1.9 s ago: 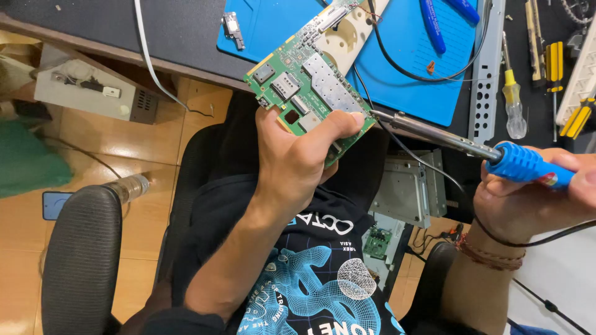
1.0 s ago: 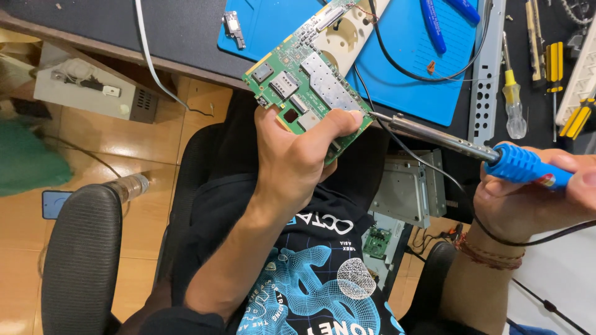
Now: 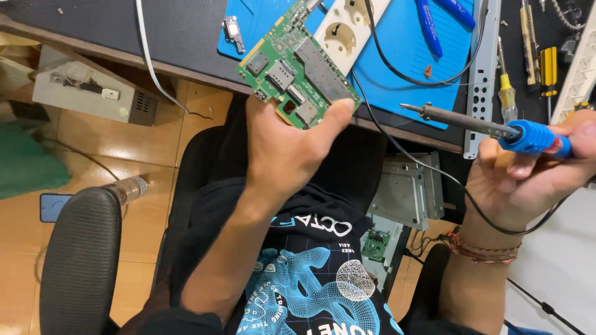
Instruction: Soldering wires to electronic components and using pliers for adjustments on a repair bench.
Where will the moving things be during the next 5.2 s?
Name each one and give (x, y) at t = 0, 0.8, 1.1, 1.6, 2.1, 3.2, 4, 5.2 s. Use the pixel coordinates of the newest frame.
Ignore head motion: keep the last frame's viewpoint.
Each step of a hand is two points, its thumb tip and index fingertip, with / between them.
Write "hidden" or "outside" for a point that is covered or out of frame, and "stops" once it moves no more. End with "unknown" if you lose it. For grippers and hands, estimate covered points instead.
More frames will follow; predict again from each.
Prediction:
green circuit board: (299, 73) outside outside stops
blue-handled soldering iron: (512, 134) outside outside (533, 12) outside outside outside outside
left hand: (346, 105)/(335, 98) outside outside outside outside outside outside outside
right hand: (584, 137)/(541, 165) outside (531, 0)/outside (575, 36)/(553, 28) outside outside outside outside

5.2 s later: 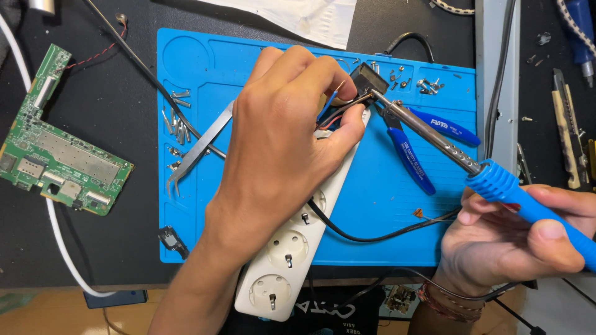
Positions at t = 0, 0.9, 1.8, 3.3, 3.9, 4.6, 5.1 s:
right hand: (557, 221)/(530, 195) (555, 221)/(527, 194) (551, 219)/(527, 192) (545, 221)/(526, 192) (545, 227)/(530, 197) (544, 224)/(528, 195) (546, 228)/(531, 196)

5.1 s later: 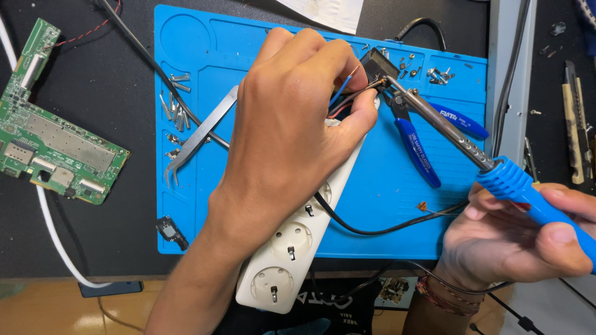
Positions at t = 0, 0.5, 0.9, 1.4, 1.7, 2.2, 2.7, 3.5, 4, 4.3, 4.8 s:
blue-handled soldering iron: (495, 170) (495, 169) (493, 168) (524, 166) (511, 176) (496, 173) (491, 175) (490, 183) (489, 185) (488, 187) (485, 189)
right hand: (564, 224)/(545, 191) (565, 220)/(547, 189) (561, 219)/(543, 188) (581, 228)/(570, 189) (578, 232)/(563, 199) (563, 232)/(537, 204) (549, 233)/(533, 209) (547, 246)/(538, 220) (542, 248)/(536, 224) (540, 250)/(537, 224) (524, 258)/(531, 242)

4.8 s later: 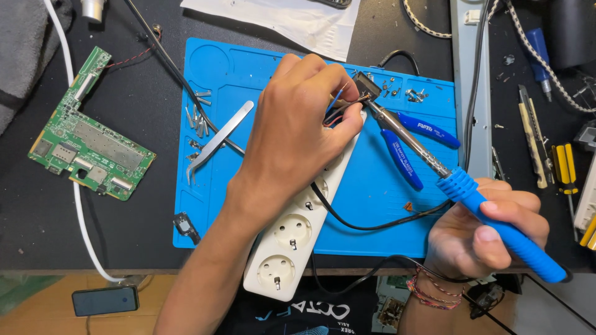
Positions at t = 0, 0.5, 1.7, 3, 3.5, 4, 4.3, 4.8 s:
right hand: (485, 232)/(491, 220) (485, 233)/(486, 213) (489, 236)/(492, 224) (489, 236)/(490, 222) (485, 235)/(486, 219) (486, 240)/(481, 231) (491, 237)/(492, 223) (486, 240)/(487, 226)

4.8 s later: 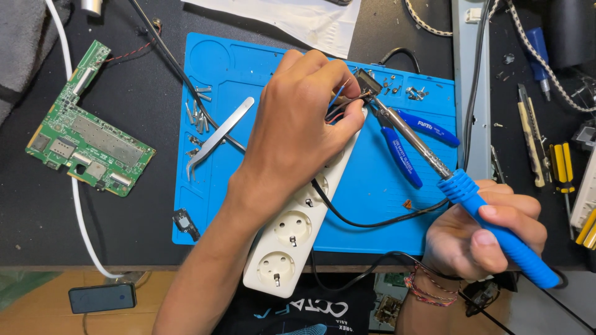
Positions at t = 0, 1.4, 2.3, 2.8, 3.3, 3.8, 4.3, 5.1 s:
blue-handled soldering iron: (453, 181) (482, 173) (465, 165) (463, 165) (459, 166) (465, 165) (459, 164) (460, 164)
right hand: (485, 236)/(486, 222) (548, 213)/(520, 191) (522, 204)/(507, 181) (516, 200)/(506, 181) stops

